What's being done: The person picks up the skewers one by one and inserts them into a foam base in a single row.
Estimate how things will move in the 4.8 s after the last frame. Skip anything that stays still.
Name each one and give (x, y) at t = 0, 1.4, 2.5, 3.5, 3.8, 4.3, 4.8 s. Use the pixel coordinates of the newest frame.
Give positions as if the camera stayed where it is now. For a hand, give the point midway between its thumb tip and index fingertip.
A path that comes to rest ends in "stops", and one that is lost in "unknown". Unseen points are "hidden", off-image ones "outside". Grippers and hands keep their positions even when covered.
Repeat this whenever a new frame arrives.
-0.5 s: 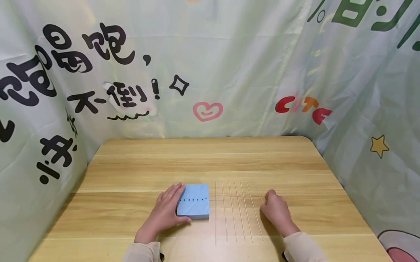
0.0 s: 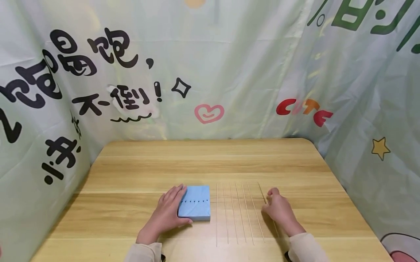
thin bamboo skewer: (268, 207) (271, 189) (222, 180) (182, 184) (182, 182) (180, 189) (179, 195)
right hand: (272, 203) (274, 187) (225, 180) (183, 184) (181, 186) (180, 191) (181, 197)

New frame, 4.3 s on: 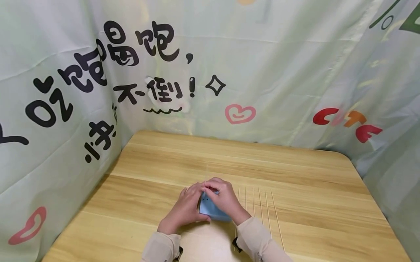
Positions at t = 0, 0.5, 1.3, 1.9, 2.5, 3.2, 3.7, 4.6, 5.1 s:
thin bamboo skewer: (278, 221) (278, 221) (278, 221) (278, 221) (278, 221) (278, 221) (286, 225) (290, 218) (284, 214)
right hand: (204, 189) (203, 195) (210, 192) (259, 191) (285, 198) (280, 216) (284, 216) (288, 209) (285, 204)

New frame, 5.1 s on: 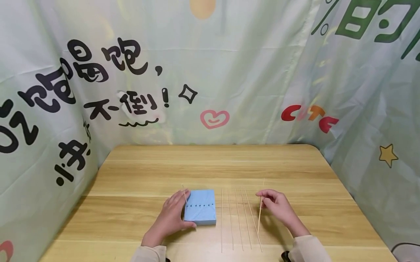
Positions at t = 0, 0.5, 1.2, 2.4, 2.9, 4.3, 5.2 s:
thin bamboo skewer: (261, 207) (259, 195) (244, 186) (193, 190) (190, 195) stops
right hand: (264, 198) (259, 194) (244, 188) (192, 189) (189, 193) (210, 194) (256, 205)

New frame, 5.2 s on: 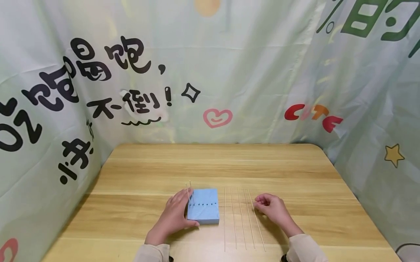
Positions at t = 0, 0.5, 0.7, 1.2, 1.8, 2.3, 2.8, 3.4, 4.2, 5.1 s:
thin bamboo skewer: (257, 220) (256, 219) (259, 216) (262, 213) (261, 206) (250, 199) (239, 191) (212, 187) (199, 190) (200, 191)
right hand: (259, 205) (257, 210) (260, 210) (265, 210) (260, 195) (252, 192) (242, 189) (214, 187) (200, 191) (199, 200)

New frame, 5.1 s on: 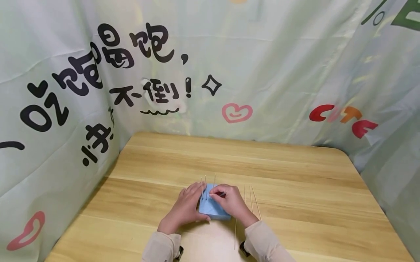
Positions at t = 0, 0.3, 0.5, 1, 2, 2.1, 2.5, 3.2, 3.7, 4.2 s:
thin bamboo skewer: (260, 216) (260, 216) (260, 216) (260, 216) (260, 216) (262, 221) (263, 220) (267, 215) (270, 215) (268, 203)
right hand: (213, 196) (213, 196) (218, 195) (243, 192) (264, 208) (263, 210) (264, 211) (270, 213) (268, 202) (267, 192)

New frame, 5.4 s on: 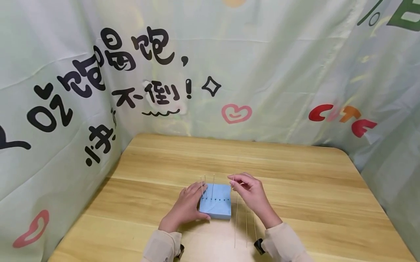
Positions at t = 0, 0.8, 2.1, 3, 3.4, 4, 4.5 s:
thin bamboo skewer: (232, 183) (219, 183) (217, 188) stops
right hand: (233, 182) (221, 185) (217, 196) (249, 191) (258, 198) (256, 208) (260, 209)

